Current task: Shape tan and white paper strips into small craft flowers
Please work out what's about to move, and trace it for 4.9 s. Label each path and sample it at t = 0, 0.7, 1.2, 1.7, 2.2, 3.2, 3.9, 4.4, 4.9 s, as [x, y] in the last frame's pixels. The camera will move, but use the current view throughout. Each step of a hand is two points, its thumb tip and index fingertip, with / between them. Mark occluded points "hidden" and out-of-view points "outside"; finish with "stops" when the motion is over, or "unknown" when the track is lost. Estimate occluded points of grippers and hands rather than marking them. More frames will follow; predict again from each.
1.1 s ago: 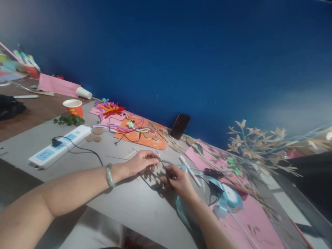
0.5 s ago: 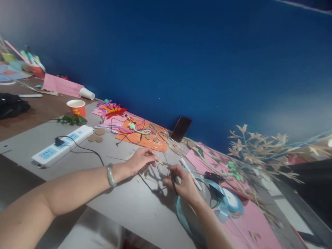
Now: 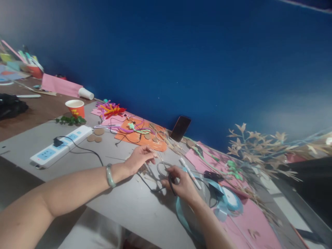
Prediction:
tan paper strip flower piece: [154, 158] [154, 158] [155, 161] [155, 159] [155, 159] [154, 160] [155, 160] [155, 161] [158, 168]
left hand: [157, 155]/[154, 155] [157, 156]/[155, 156] [157, 159]/[155, 159] [158, 159]/[156, 158] [155, 162]/[157, 161] [155, 163]/[157, 162] [157, 162]/[157, 163] [158, 159]/[156, 163] [160, 169]/[159, 173]
right hand: [163, 180]/[167, 173] [162, 179]/[167, 174] [165, 176]/[170, 171] [165, 178]/[169, 172] [165, 181]/[168, 173] [171, 180]/[170, 173] [170, 178]/[170, 173] [167, 179]/[170, 171] [164, 185]/[167, 176]

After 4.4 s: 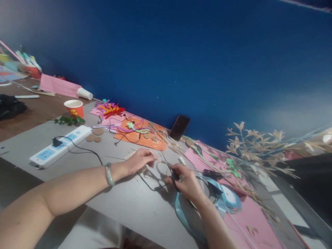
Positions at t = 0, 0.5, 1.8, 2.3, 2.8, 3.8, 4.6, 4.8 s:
tan paper strip flower piece: [155, 160] [157, 167] [160, 172] [155, 172] [158, 172] [161, 172] [153, 160] [153, 159]
left hand: [157, 157]/[155, 162] [159, 168]/[159, 172] [159, 169]/[163, 172] [154, 177]/[153, 174] [155, 170]/[155, 172] [158, 171]/[157, 173] [152, 157]/[151, 159] [153, 156]/[151, 159]
right hand: [166, 178]/[169, 170] [163, 183]/[167, 175] [164, 175]/[168, 168] [174, 173]/[173, 168] [172, 176]/[169, 169] [167, 173]/[169, 166] [173, 178]/[167, 174] [172, 177]/[168, 173]

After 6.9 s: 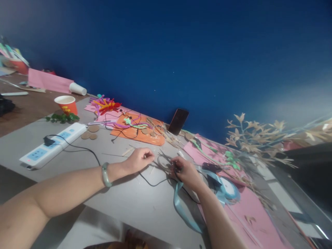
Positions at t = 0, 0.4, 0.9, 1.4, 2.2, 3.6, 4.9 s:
black-handled scissors: [173, 165] [158, 171] [178, 163] [172, 163] [181, 161] [177, 163] [176, 163]
tan paper strip flower piece: [154, 162] [146, 164] [150, 156] [151, 158] [151, 156] [159, 166] [156, 176]
left hand: [154, 157]/[153, 160] [151, 152]/[150, 155] [151, 150]/[150, 153] [152, 152]/[150, 155] [152, 153]/[152, 154] [162, 166]/[158, 172] [158, 173]/[158, 174]
right hand: [175, 169]/[171, 163] [162, 174]/[155, 166] [172, 162]/[173, 155] [172, 167]/[170, 162] [177, 162]/[178, 156] [165, 166]/[170, 160] [165, 165]/[170, 159]

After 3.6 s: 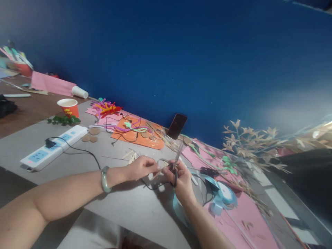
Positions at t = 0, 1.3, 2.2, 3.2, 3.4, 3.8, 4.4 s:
black-handled scissors: [175, 167] [175, 167] [165, 175] stops
tan paper strip flower piece: [158, 169] [155, 180] [156, 167] stops
left hand: [161, 170]/[157, 176] [157, 177]/[157, 177] [158, 162]/[156, 166] [159, 164]/[157, 167] stops
right hand: [164, 169]/[169, 163] [164, 169]/[169, 162] [155, 179]/[161, 173] [155, 180]/[161, 173] [155, 180]/[161, 173] [156, 178]/[163, 172] [154, 180]/[161, 172]

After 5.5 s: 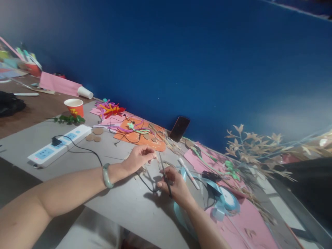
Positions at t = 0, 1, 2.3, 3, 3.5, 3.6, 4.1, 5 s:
black-handled scissors: [165, 177] [165, 177] [172, 173] [174, 171] [175, 171] [175, 171] [168, 177] [166, 178]
tan paper strip flower piece: [155, 157] [155, 157] [158, 166] [160, 171] [161, 170] [161, 170] [153, 156] [154, 157]
left hand: [156, 156]/[155, 156] [156, 156]/[154, 156] [158, 163]/[156, 161] [160, 172]/[159, 172] [163, 172]/[160, 171] [163, 171]/[160, 170] [157, 157]/[156, 159] [158, 160]/[157, 162]
right hand: [156, 182]/[163, 174] [155, 182]/[163, 175] [162, 175]/[168, 168] [163, 175]/[169, 167] [163, 175]/[169, 167] [162, 176]/[169, 168] [159, 178]/[165, 172] [157, 180]/[164, 175]

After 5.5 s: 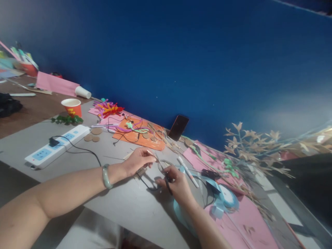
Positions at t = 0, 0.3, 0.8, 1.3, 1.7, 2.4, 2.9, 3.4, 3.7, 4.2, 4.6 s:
black-handled scissors: [165, 176] [169, 176] [166, 177] [166, 177] [166, 177] [172, 173] [177, 171] [181, 166] [175, 170] [165, 172] [170, 172]
tan paper strip flower piece: [153, 156] [154, 160] [157, 170] [157, 172] [158, 172] [158, 170] [161, 168] [149, 160] [148, 161] [156, 173] [157, 166]
left hand: [157, 159]/[155, 161] [156, 157]/[157, 161] [156, 165]/[156, 174] [157, 168]/[156, 176] [158, 167]/[158, 176] [159, 165]/[156, 174] [158, 166]/[159, 167] [147, 158]/[146, 162] [145, 169]/[144, 168] [159, 170]/[156, 170] [160, 164]/[157, 169]
right hand: [157, 179]/[164, 175] [158, 177]/[166, 172] [157, 184]/[164, 175] [158, 182]/[163, 175] [157, 181]/[163, 174] [162, 175]/[168, 171] [170, 171]/[173, 165] [177, 166]/[179, 162] [172, 168]/[174, 165] [156, 176]/[162, 169] [159, 175]/[164, 168]

